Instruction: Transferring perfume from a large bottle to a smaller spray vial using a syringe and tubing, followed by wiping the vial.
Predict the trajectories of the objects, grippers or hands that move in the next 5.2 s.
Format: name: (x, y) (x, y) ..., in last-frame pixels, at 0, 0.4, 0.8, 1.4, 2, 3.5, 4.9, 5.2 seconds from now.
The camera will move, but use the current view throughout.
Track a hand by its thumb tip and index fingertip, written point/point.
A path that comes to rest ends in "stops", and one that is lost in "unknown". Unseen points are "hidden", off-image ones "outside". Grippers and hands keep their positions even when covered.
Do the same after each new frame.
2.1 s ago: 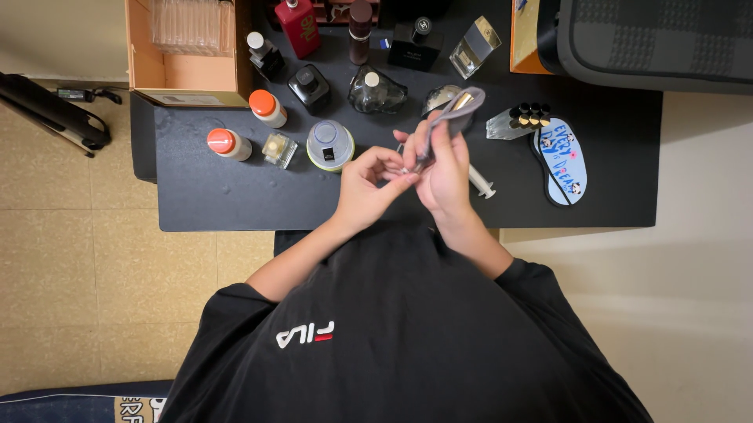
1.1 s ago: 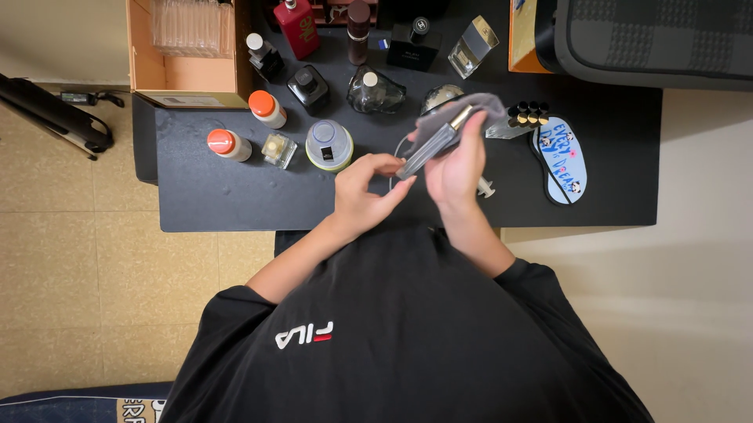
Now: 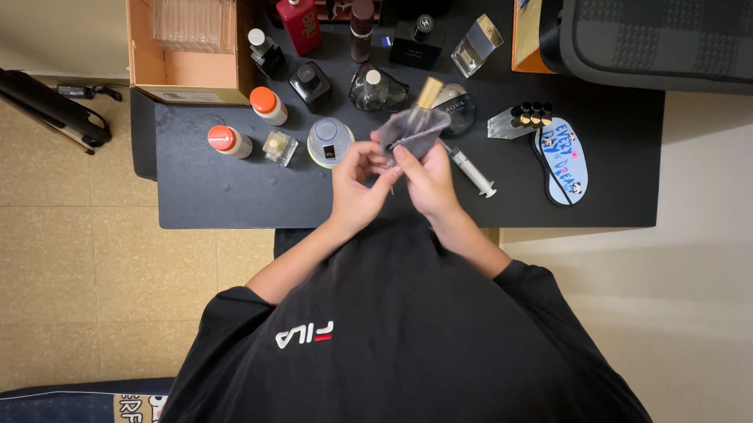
clear glass spray vial with gold nozzle: (412, 126) (428, 159) (409, 125) (414, 129) (417, 160) (386, 158) (406, 151) (405, 149)
gray wiping cloth: (415, 132) (464, 123) (393, 133) (408, 127) (444, 125) (403, 143) (437, 151) (440, 145)
gold vial cap: (429, 93) (426, 90) (423, 88) (446, 96) hidden hidden (395, 135) (395, 135)
left hand: (403, 166)/(385, 149) (414, 185)/(403, 168) (402, 165)/(388, 156) (384, 152)/(392, 139) (402, 177)/(410, 170) (376, 178)/(386, 171) (390, 167)/(393, 136) (392, 167)/(394, 149)
right hand: (396, 140)/(397, 127) (489, 102)/(460, 112) (399, 148)/(399, 131) (413, 142)/(411, 130) (424, 121)/(427, 140) (400, 147)/(392, 131) (445, 145)/(434, 125) (470, 150)/(451, 130)

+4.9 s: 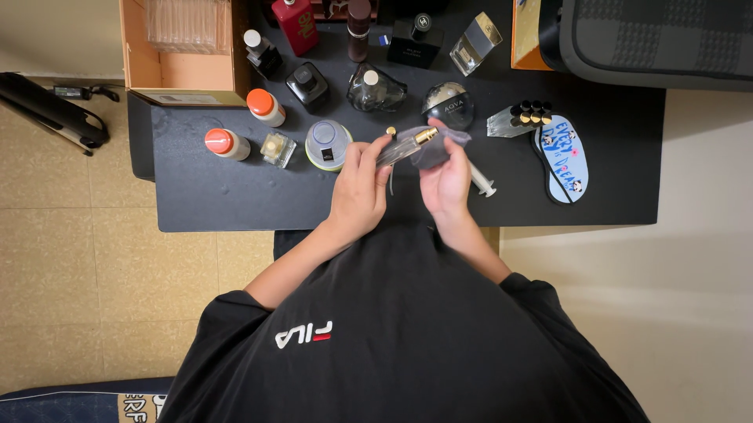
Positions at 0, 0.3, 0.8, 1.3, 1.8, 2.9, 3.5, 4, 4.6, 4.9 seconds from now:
clear glass spray vial with gold nozzle: (402, 148) (401, 146) (409, 162) (400, 151) (398, 147) (403, 153) (400, 150) (397, 149) (374, 138) (374, 140)
gray wiping cloth: (434, 147) (437, 142) (418, 146) (393, 132) (388, 119) (393, 138) (380, 147) (374, 152) (408, 151) (382, 184)
left hand: (386, 165)/(389, 133) (389, 164)/(391, 146) (405, 174)/(401, 166) (385, 171)/(396, 162) (387, 169)/(395, 163) (389, 175)/(397, 175) (389, 173)/(400, 173) (388, 169)/(397, 187) (368, 161)/(384, 152) (364, 162)/(381, 154)
right hand: (442, 141)/(430, 121) (467, 146)/(447, 126) (442, 126)/(418, 125) (416, 136)/(406, 108) (415, 130)/(403, 102) (439, 128)/(403, 124) (445, 129)/(399, 128) (427, 131)/(393, 116) (417, 156)/(428, 134) (372, 207)/(371, 195)

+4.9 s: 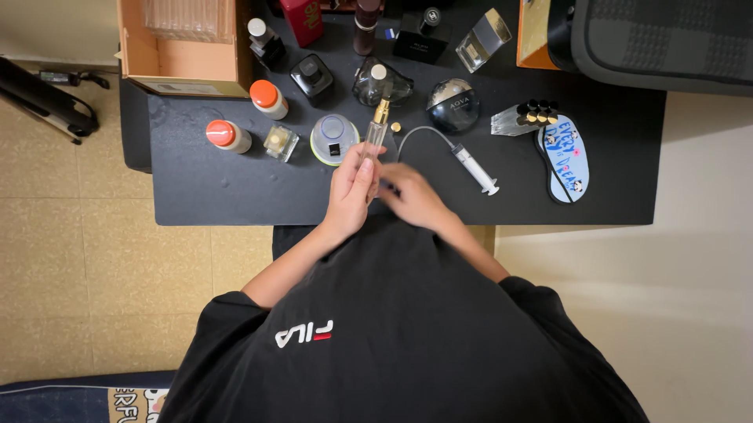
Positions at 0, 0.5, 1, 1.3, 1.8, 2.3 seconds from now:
clear glass spray vial with gold nozzle: (375, 135) (377, 136) (376, 135) (378, 136) (386, 140) (409, 156)
gray wiping cloth: (389, 186) (390, 170) (392, 166) (389, 176) stops
gold vial cap: (397, 127) (397, 127) (397, 127) (397, 127) (388, 124) (444, 130)
left hand: (365, 158)/(382, 150) (367, 161)/(384, 152) (368, 160)/(385, 151) (367, 161)/(384, 151) (376, 164)/(389, 155) (394, 178)/(406, 170)
right hand: (372, 202)/(370, 190) (404, 170)/(400, 159) (395, 176)/(396, 163) (391, 185)/(383, 172) (390, 134)/(394, 134) (450, 123)/(456, 112)

